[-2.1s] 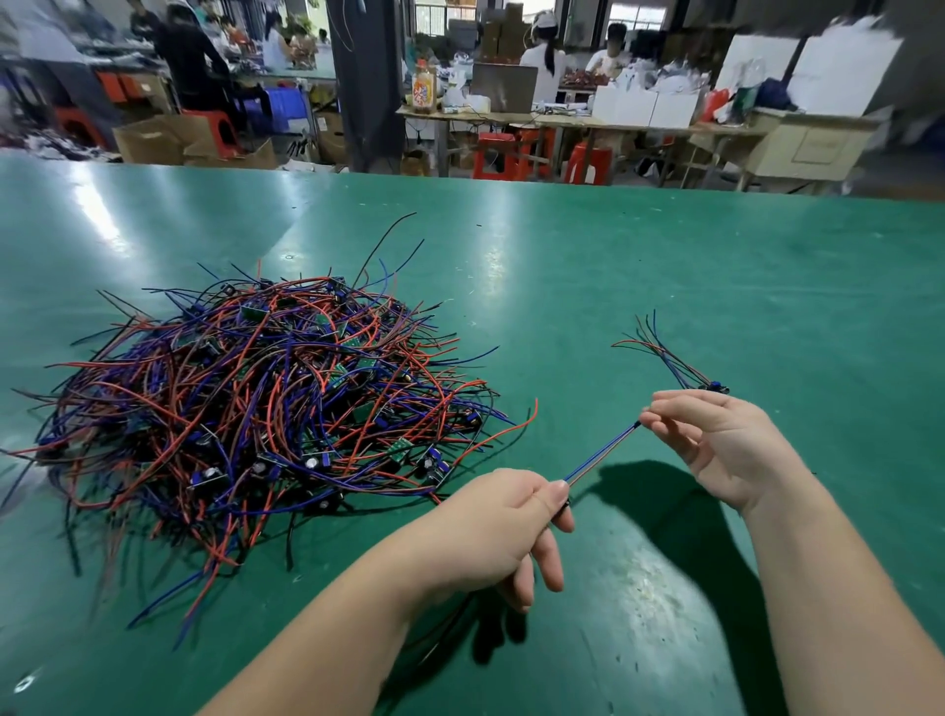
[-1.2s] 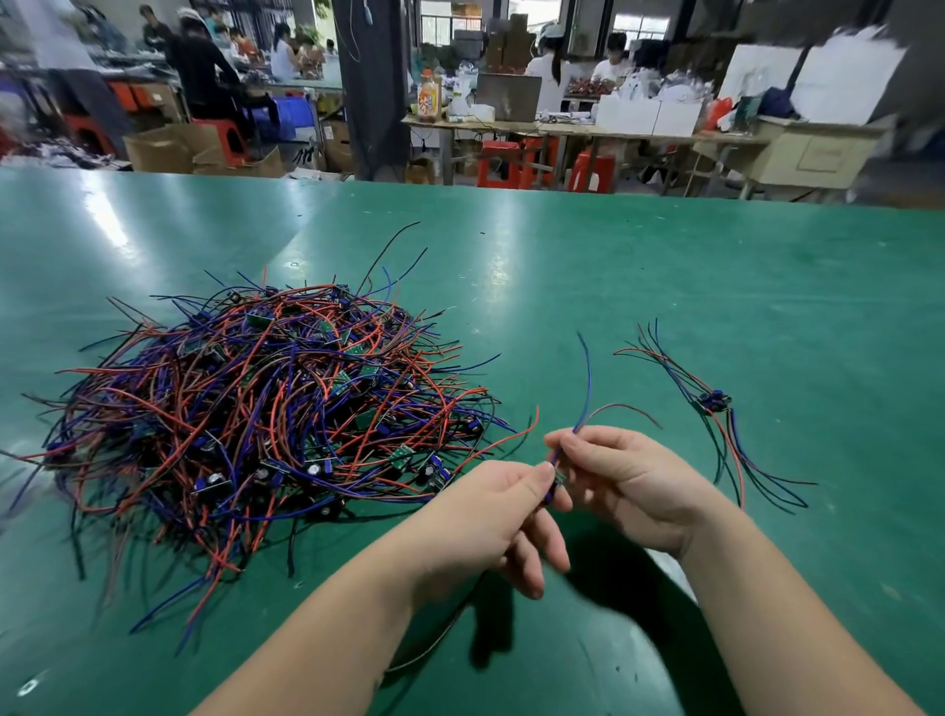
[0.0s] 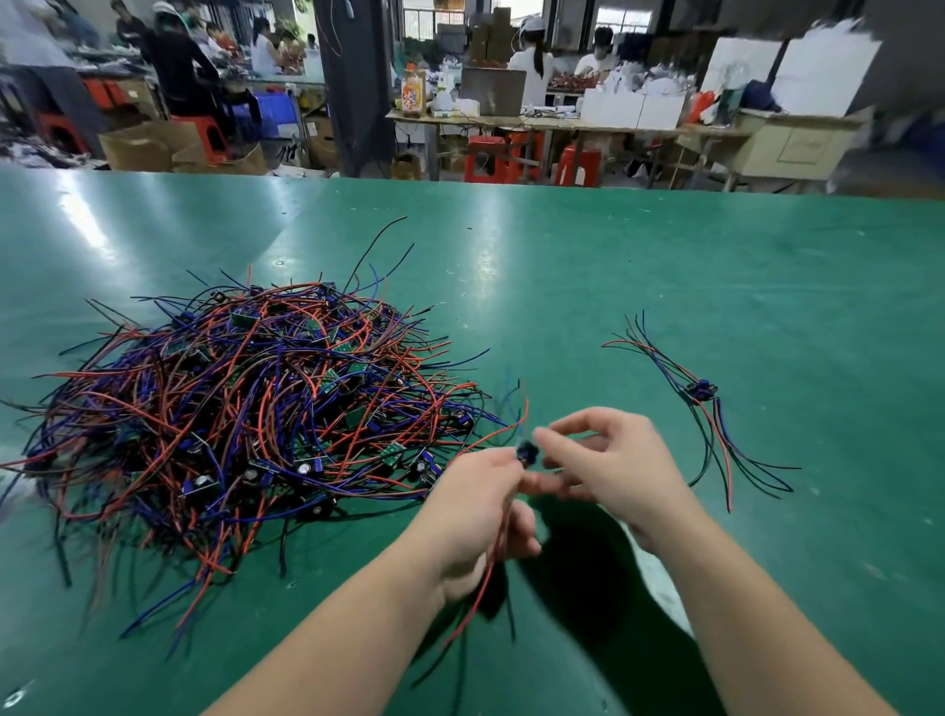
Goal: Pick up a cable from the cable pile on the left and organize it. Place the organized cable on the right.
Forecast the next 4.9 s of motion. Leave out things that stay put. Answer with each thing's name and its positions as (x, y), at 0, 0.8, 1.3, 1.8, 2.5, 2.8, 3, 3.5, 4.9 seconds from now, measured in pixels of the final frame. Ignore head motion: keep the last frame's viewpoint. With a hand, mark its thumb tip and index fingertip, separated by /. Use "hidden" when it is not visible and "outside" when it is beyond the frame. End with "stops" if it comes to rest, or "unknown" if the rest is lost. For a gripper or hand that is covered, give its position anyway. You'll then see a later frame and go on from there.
small circuit board with red, blue and black wires: (527, 453) (564, 431) (691, 329) (729, 378) (724, 384) stops
small circuit board with red, blue and black wires: hidden hidden hidden hidden hidden hidden (360, 374) (543, 466) (571, 436)
left hand: (522, 465)/(549, 464) (574, 494)/(558, 440) (581, 496)/(543, 441) (519, 461)/(503, 397) (393, 414)/(378, 365) (355, 393)/(351, 389) (376, 372)/(373, 375) (566, 455)/(582, 438) (550, 452)/(551, 452)
right hand: (532, 436)/(545, 442) (557, 445)/(574, 436) (688, 329)/(691, 329) (727, 382)/(734, 379) (697, 357)/(717, 382) (614, 404)/(610, 390) (571, 437)/(558, 434) (485, 484)/(454, 468) (577, 410)/(557, 402)

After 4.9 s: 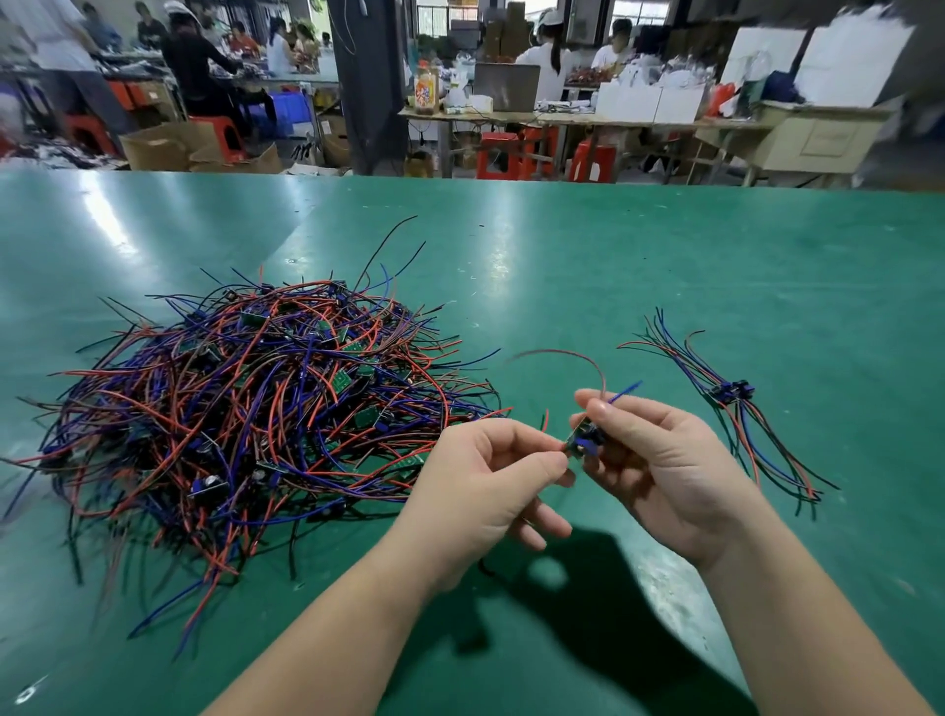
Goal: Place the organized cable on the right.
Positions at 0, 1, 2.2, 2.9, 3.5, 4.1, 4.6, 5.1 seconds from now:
small circuit board with red, blue and black wires: (586, 440) (572, 478) (557, 492) (555, 496) (556, 468) (559, 478) (579, 512) (586, 509)
left hand: (564, 456)/(565, 456) (583, 486)/(575, 488) (569, 503)/(559, 495) (569, 508)/(561, 500) (562, 468)/(562, 462) (565, 487)/(563, 490) (586, 521)/(577, 520) (594, 521)/(597, 509)
right hand: (593, 414)/(572, 405) (614, 409)/(611, 398) (678, 382)/(681, 391) (684, 388)/(682, 404) (550, 440)/(529, 458) (583, 435)/(582, 438) (666, 388)/(683, 398) (669, 387)/(688, 405)

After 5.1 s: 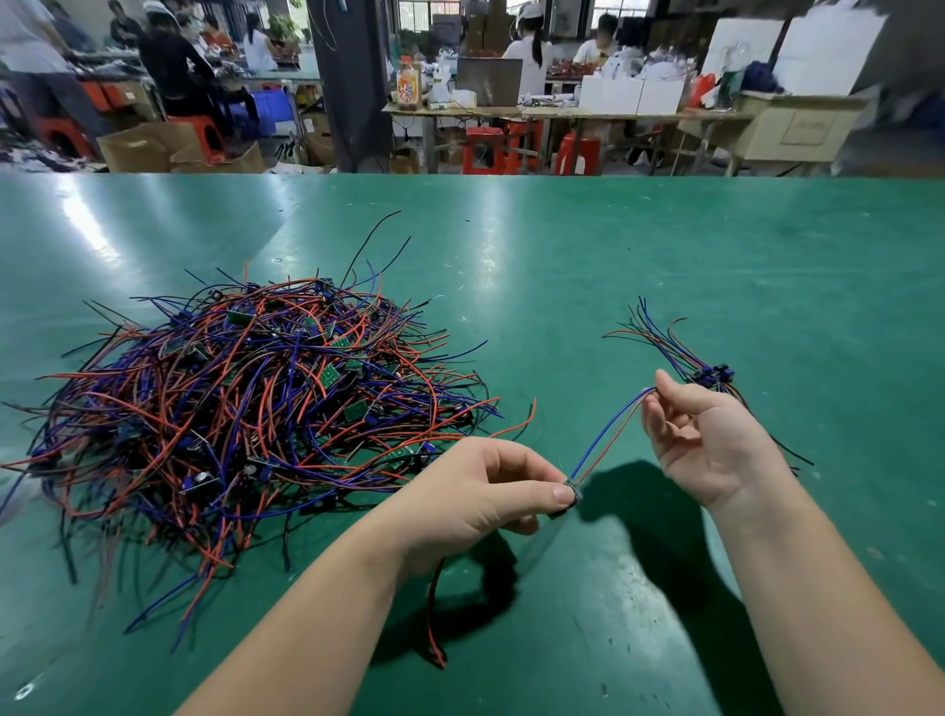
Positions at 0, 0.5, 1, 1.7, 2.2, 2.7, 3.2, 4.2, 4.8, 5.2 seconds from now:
small circuit board with red, blue and black wires: (571, 492) (578, 503) (507, 382) (589, 400) (525, 434) (542, 451) (547, 460) (538, 445) (534, 436) (549, 457)
left hand: (577, 501)/(580, 489) (566, 467)/(617, 464) (492, 386)/(501, 352) (466, 372)/(515, 408) (523, 415)/(528, 455) (535, 435)/(549, 473) (540, 446)/(546, 482) (529, 434)/(528, 480) (525, 420)/(534, 465) (541, 439)/(540, 480)
right hand: (649, 372)/(667, 388) (551, 417)/(559, 423) (507, 447)/(517, 419) (582, 383)/(570, 393) (545, 417)/(541, 416) (584, 408)/(585, 396) (653, 380)/(652, 382) (561, 407)/(555, 414) (574, 428)/(540, 433) (602, 392)/(599, 401)

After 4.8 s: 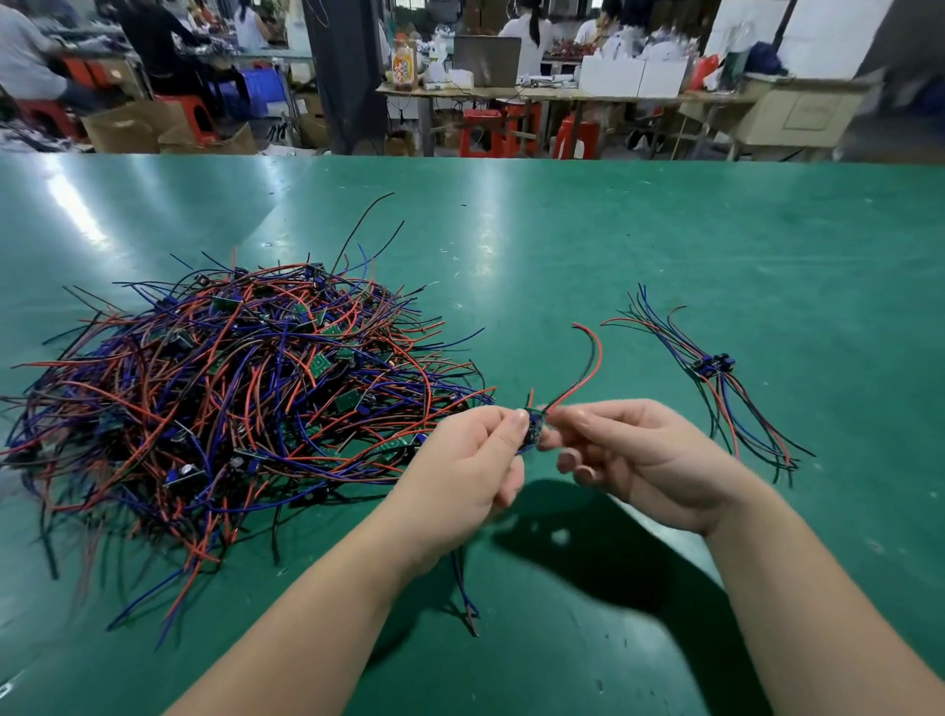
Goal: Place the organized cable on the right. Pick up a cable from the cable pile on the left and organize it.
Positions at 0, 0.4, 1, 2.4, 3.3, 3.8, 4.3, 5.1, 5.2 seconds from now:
small circuit board with red, blue and black wires: (530, 428) (546, 449) (551, 472) (523, 468) (515, 415) (618, 364) (740, 356) stops
left hand: (521, 411)/(530, 458) (537, 431)/(536, 473) (554, 469)/(546, 494) (528, 465)/(520, 482) (503, 426)/(529, 416) (586, 477)/(575, 430) (555, 460)/(553, 420) (383, 414)/(371, 384) (368, 406)/(371, 391)
right hand: (571, 420)/(536, 425) (600, 383)/(597, 392) (644, 367)/(668, 371) (656, 373)/(637, 394) (513, 429)/(521, 415) (600, 366)/(606, 364) (733, 354)/(748, 347) (526, 441)/(518, 421) (520, 444)/(509, 425)

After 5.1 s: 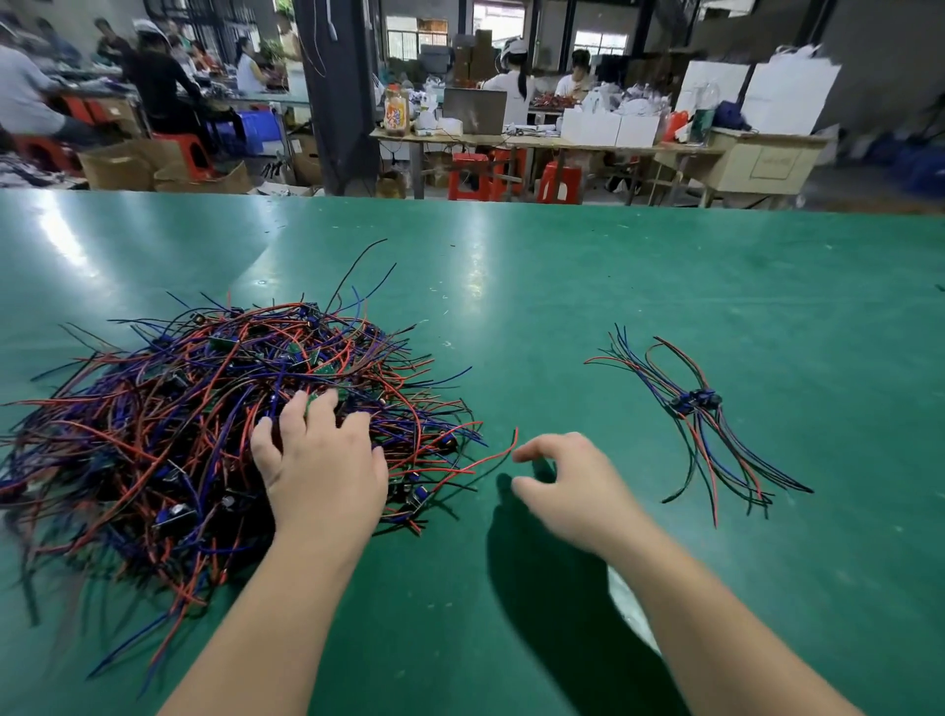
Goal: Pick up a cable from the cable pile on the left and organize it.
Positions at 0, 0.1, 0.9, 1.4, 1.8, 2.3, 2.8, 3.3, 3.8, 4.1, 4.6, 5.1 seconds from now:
small circuit board with silver capacitor and wires: hidden hidden (291, 387) (389, 401) (503, 491) (436, 468) (289, 287) (272, 341) stops
small circuit board with long red, blue and black wires: (412, 490) (412, 490) (412, 490) (404, 478) (444, 480) (489, 482) (530, 483) (531, 482) (543, 471) (532, 454) (538, 428) (506, 455)
small circuit board with curved red and blue wires: hidden hidden (439, 444) (439, 444) (439, 444) (439, 444) (439, 444) (439, 444) (506, 450) (447, 422) (457, 430) (457, 430)
left hand: (374, 452)/(363, 422) (359, 444)/(363, 429) (282, 401)/(279, 383) (408, 389)/(400, 380) (543, 475)/(556, 478) (476, 465)/(477, 436) (283, 281)/(277, 243) (469, 425)/(452, 389) (498, 475)/(475, 472) (432, 440)/(389, 403) (473, 419)/(488, 450) (513, 451)/(507, 485)
right hand: (513, 479)/(506, 458) (508, 482)/(497, 463) (534, 480)/(514, 473) (497, 483)/(479, 475) (487, 517)/(445, 512) (499, 445)/(470, 431) (535, 484)/(526, 450) (525, 493)/(514, 466) (548, 480)/(528, 466) (540, 460)/(525, 448) (547, 436)/(554, 422) (516, 462)/(532, 453)

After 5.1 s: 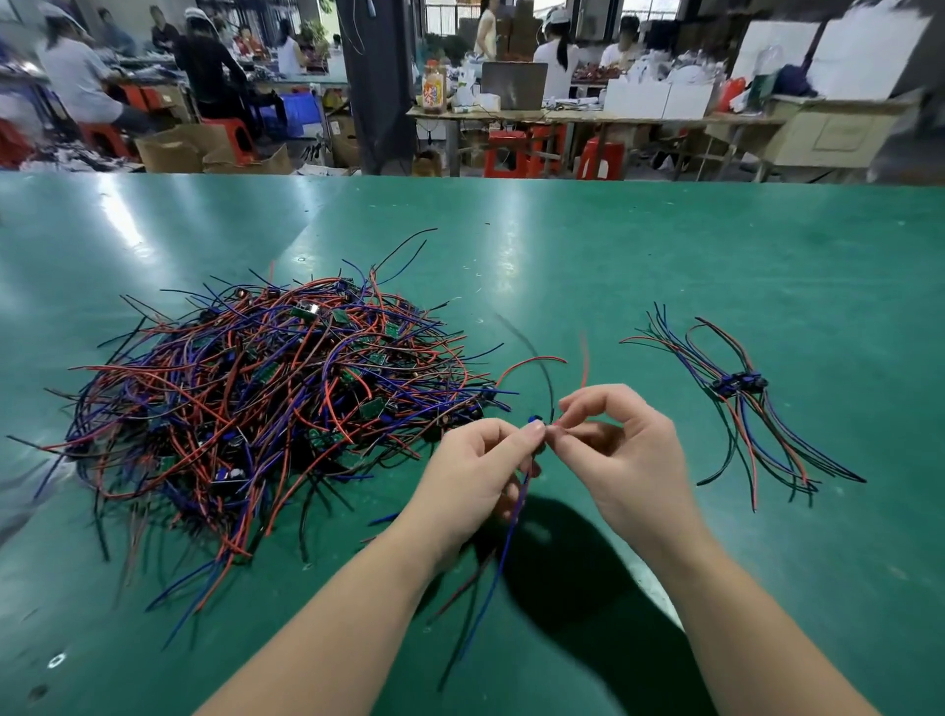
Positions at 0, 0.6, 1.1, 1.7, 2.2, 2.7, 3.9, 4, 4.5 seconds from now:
small circuit board with long red, blue and black wires: (536, 427) (559, 440) (563, 466) (574, 492) (579, 495) (559, 447) (585, 498) (584, 502) (522, 403)
left hand: (543, 424)/(536, 457) (560, 436)/(569, 477) (568, 457)/(564, 487) (585, 493)/(571, 519) (590, 500)/(574, 526) (560, 446)/(564, 473) (591, 505)/(581, 526) (592, 507)/(581, 528) (519, 403)/(540, 414)
right hand: (546, 435)/(563, 425) (580, 415)/(569, 422) (615, 408)/(619, 411) (682, 395)/(686, 406) (696, 389)/(686, 405) (625, 404)/(593, 418) (684, 395)/(669, 406) (680, 400)/(671, 406) (551, 484)/(544, 427)

